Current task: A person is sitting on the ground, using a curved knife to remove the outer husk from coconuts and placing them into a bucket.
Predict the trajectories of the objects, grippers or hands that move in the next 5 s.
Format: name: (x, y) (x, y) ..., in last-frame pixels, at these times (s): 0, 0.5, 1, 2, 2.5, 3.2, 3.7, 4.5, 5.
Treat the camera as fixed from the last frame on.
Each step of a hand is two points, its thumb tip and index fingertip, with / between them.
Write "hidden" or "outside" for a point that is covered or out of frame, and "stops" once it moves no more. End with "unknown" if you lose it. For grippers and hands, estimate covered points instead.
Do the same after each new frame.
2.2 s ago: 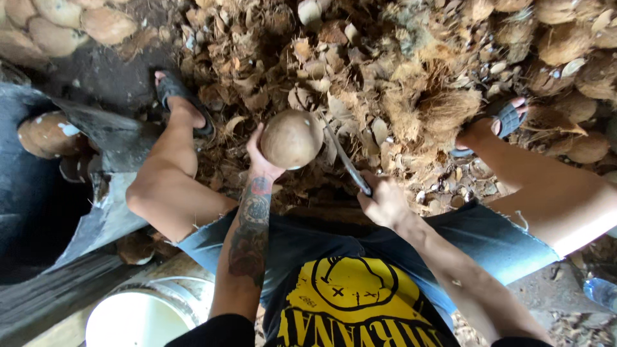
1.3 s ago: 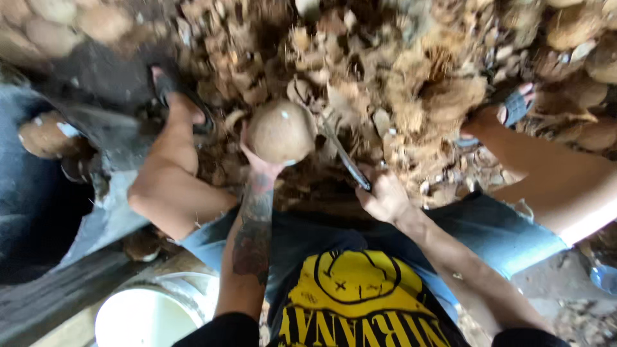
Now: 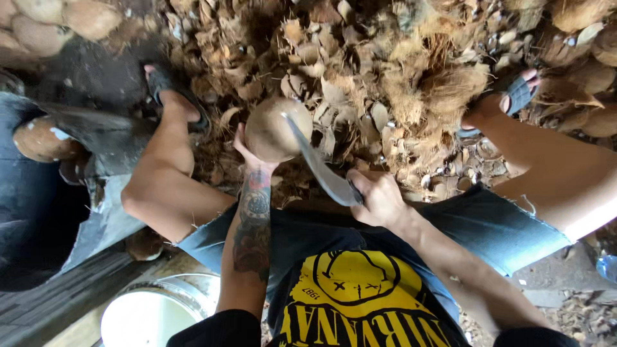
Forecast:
smooth peeled coconut: (278, 129) (275, 126) (274, 125) (279, 102) (23, 127) (69, 147) (63, 142) (35, 126) (35, 126)
curved knife: (321, 169) (320, 151) (349, 43) (352, 51) stops
left hand: (226, 128)/(244, 116) (229, 130)/(243, 117) (234, 132)/(253, 119) (276, 97)/(264, 77) (88, 168)/(67, 165) (129, 182)/(139, 205) (129, 184)/(137, 202) (108, 120)/(87, 126) (290, 29)/(283, 39)
right hand: (349, 198)/(348, 185) (352, 191)/(350, 178) (348, 100)/(361, 76) (285, 100)/(310, 71) (59, 127)/(2, 72) (63, 155)/(62, 119) (58, 142)/(57, 124) (348, 93)/(346, 85) (386, 120)/(394, 99)

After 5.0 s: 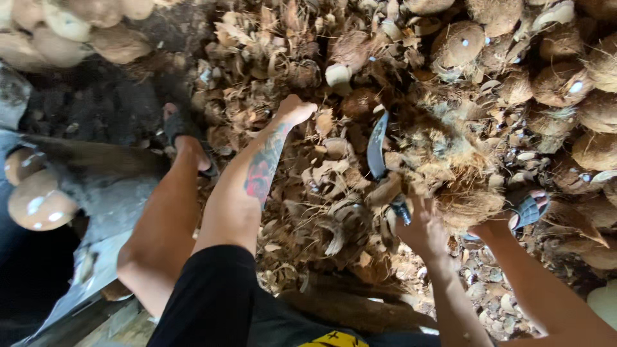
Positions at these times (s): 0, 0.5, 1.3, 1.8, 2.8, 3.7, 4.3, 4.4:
curved knife: (377, 154) (377, 154) (397, 225) (376, 260) (353, 258) (328, 269) (334, 263) (339, 269)
fibrous brown coconut: hidden (314, 119) (292, 185) (309, 214) (304, 217) (303, 215) (302, 226) (306, 214)
left hand: (321, 114)/(311, 118) (328, 113)/(306, 113) (264, 164)/(288, 152) (286, 193)/(311, 189) (292, 201)/(309, 195) (280, 191)/(297, 187) (294, 204)/(311, 204) (296, 203)/(300, 194)
right hand: (398, 223)/(409, 202) (392, 221)/(408, 203) (381, 280)/(383, 284) (360, 333)/(361, 345) (350, 316)/(352, 309) (349, 328)/(350, 316) (349, 325)/(354, 326) (349, 340)/(354, 340)

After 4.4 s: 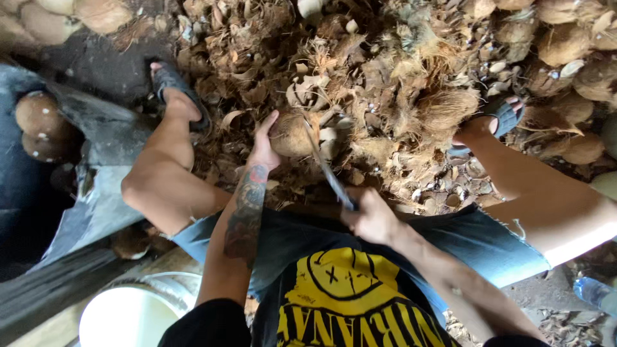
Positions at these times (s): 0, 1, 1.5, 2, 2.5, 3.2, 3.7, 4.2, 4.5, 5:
curved knife: (327, 169) (336, 166) (334, 169) (340, 164) (340, 163) (346, 228) (326, 170) (382, 204) (340, 169) (327, 160)
left hand: (281, 119)/(286, 121) (270, 115)/(284, 117) (270, 117)/(284, 119) (271, 113)/(287, 114) (272, 115)/(286, 115) (277, 111)/(293, 113) (269, 113)/(279, 109) (279, 113)/(298, 114) (278, 113)/(294, 115) (290, 119)/(297, 114)
right hand: (344, 225)/(348, 224) (344, 215)/(350, 221) (345, 219)/(351, 225) (347, 214)/(353, 218) (348, 215)/(355, 218) (342, 235)/(346, 230) (338, 237)/(343, 242) (359, 290)/(366, 282) (351, 213)/(352, 212) (348, 214)/(352, 220)

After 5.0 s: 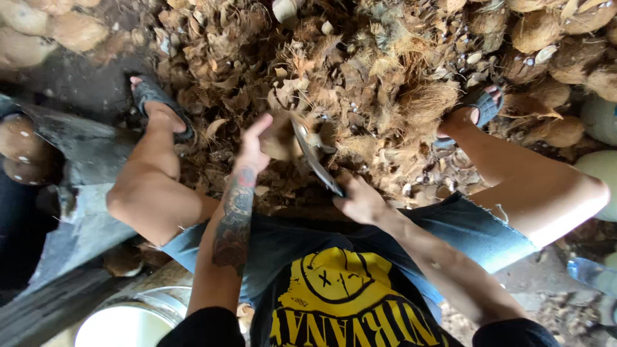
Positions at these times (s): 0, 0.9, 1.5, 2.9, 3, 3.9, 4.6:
curved knife: (313, 160) (314, 167) (322, 179) (330, 177) (351, 153) (309, 160) (306, 162)
fibrous brown coconut: (283, 136) (267, 123) (278, 137) (277, 132) (270, 128) (283, 134) (277, 134)
left hand: (273, 121)/(281, 116) (236, 108)/(257, 98) (264, 128)/(270, 117) (256, 116)/(270, 109) (245, 114)/(268, 104) (263, 116)/(278, 118) (266, 115)/(276, 119)
right hand: (338, 213)/(342, 218) (334, 222)/(343, 224) (332, 214)/(337, 219) (328, 222)/(328, 217) (340, 233)/(339, 229) (332, 207)/(332, 207) (329, 208)/(333, 198)

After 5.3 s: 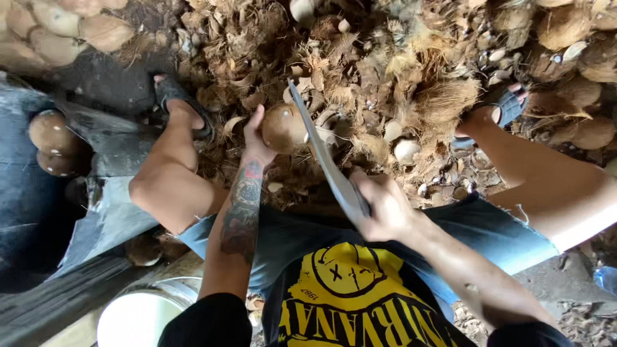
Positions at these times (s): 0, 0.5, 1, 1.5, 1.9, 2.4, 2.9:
curved knife: (326, 162) (324, 160) (326, 160) (338, 156) (320, 157) (341, 168) (401, 206)
left hand: (265, 109)/(276, 112) (269, 113)/(283, 117) (261, 114)/(282, 116) (249, 116)/(270, 121) (258, 119)/(273, 120) stops
right hand: (346, 219)/(353, 207) (348, 207)/(346, 193) (349, 212)/(351, 206) (354, 201)/(358, 197) (340, 197)/(339, 185) (338, 205)/(342, 205) (340, 199)/(345, 205)

